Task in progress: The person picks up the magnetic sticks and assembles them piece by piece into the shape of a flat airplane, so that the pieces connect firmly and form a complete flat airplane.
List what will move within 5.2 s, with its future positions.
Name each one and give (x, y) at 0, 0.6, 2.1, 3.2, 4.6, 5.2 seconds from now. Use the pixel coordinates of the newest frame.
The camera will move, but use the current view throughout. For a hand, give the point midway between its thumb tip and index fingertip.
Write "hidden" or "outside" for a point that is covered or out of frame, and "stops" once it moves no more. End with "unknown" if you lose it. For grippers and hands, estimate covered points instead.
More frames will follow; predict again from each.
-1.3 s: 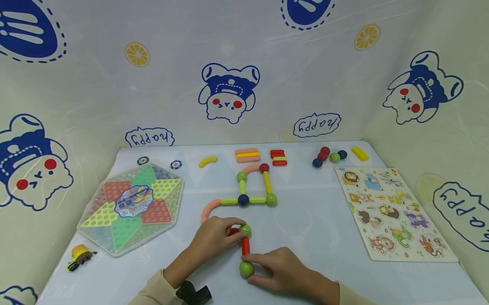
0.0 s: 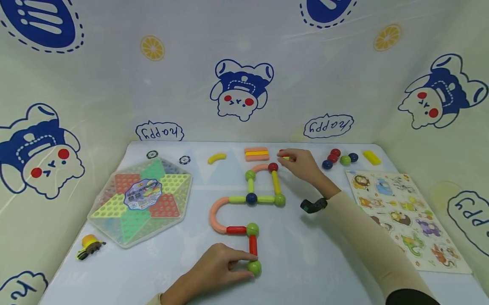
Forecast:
curved yellow magnetic stick: (217, 157) (214, 157) (284, 231) (277, 277) stops
left hand: (253, 271) (251, 271) (255, 270) (258, 271) (264, 280) (265, 279)
right hand: (277, 159) (221, 155) (288, 236) (281, 279) (330, 160) (326, 165)

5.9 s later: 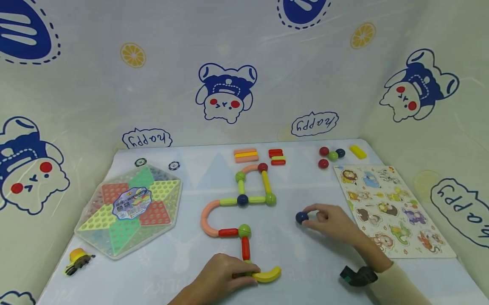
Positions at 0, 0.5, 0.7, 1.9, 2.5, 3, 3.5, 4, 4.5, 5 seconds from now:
dark blue magnetic ball: (302, 218) (287, 257) (285, 260) (286, 265) stops
long pink magnetic stick: (247, 159) (247, 159) (247, 159) (247, 159) (247, 159) (248, 156) (289, 178) (283, 224) (280, 227) (282, 232)
left hand: (257, 279) (257, 278) (257, 278) (285, 265) stops
right hand: (302, 219) (288, 260) (286, 262) (284, 190) (249, 160) (250, 159) (289, 186) (283, 231) (280, 238) (279, 242)

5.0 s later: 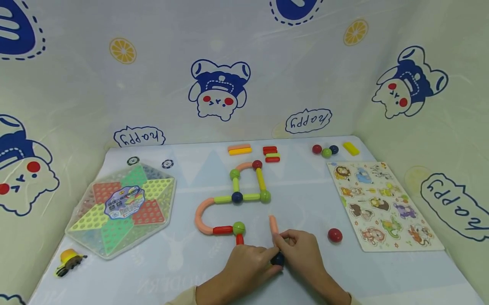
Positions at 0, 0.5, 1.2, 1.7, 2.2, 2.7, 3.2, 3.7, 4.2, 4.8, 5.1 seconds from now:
long pink magnetic stick: (274, 229) (274, 231) (278, 244) stops
red magnetic ball: (335, 235) (335, 235) (335, 235) (329, 235) (273, 211) (268, 215) (269, 220) stops
short red magnetic stick: (273, 159) (273, 159) (273, 159) (273, 159) (273, 159) (273, 159) (273, 159) (273, 159) (273, 160) (278, 168) (280, 177)
left hand: (280, 262) (280, 267) (280, 267) (282, 268) (281, 270) (280, 267) (238, 228) stops
right hand: (273, 239) (272, 242) (326, 230) (324, 236) (271, 211) (265, 216) (267, 222) (271, 206) (274, 161) (279, 171) (280, 179)

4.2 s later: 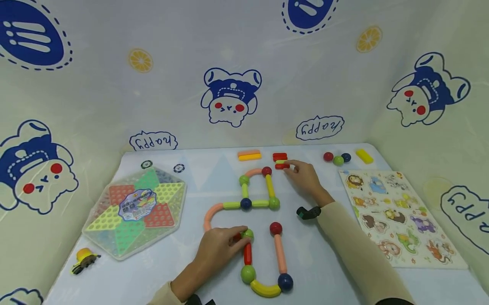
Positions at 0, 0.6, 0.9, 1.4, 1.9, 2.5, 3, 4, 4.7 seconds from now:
short red magnetic stick: (283, 166) (288, 175) (289, 183) (258, 226) (261, 230) (263, 233) stops
right hand: (284, 167) (288, 177) (289, 185) (261, 228) (262, 231) (263, 235) (275, 229) (289, 209) (290, 159)

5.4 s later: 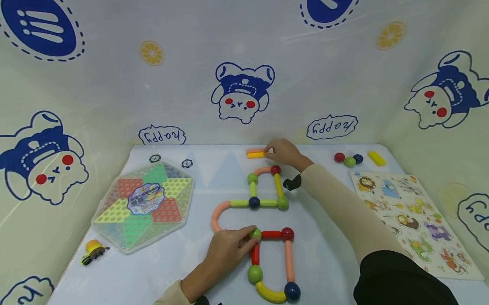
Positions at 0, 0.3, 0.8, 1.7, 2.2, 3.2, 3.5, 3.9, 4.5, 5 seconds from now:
long yellow-orange magnetic stick: (258, 155) (258, 155) (259, 155) (303, 185) (305, 212) stops
long pink magnetic stick: (256, 151) (256, 151) (256, 151) (256, 151) (256, 151) (256, 151) (256, 151) (256, 151) (261, 151) (293, 162)
left hand: (256, 235) (256, 235) (256, 235) (257, 235) (257, 236) (283, 204) stops
right hand: (263, 155) (264, 155) (266, 156) (311, 193) (311, 218) (312, 215) (310, 199) (276, 153) (265, 153) (297, 165)

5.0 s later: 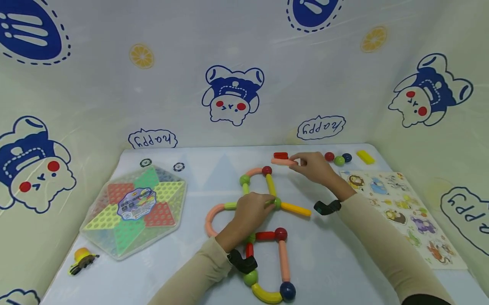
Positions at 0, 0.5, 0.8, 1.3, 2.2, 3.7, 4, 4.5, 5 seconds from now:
long pink magnetic stick: (284, 162) (308, 213) (304, 226) (300, 227) stops
green magnetic ball: (339, 161) (339, 161) (339, 161) (339, 161) (339, 161) (335, 177) (323, 213) (316, 213) (317, 212)
left hand: (275, 204) (276, 203) (276, 204) (278, 211) (284, 237) stops
right hand: (289, 165) (313, 214) (311, 228) (306, 226) (316, 215) (335, 180) (323, 213) (315, 217) (315, 214)

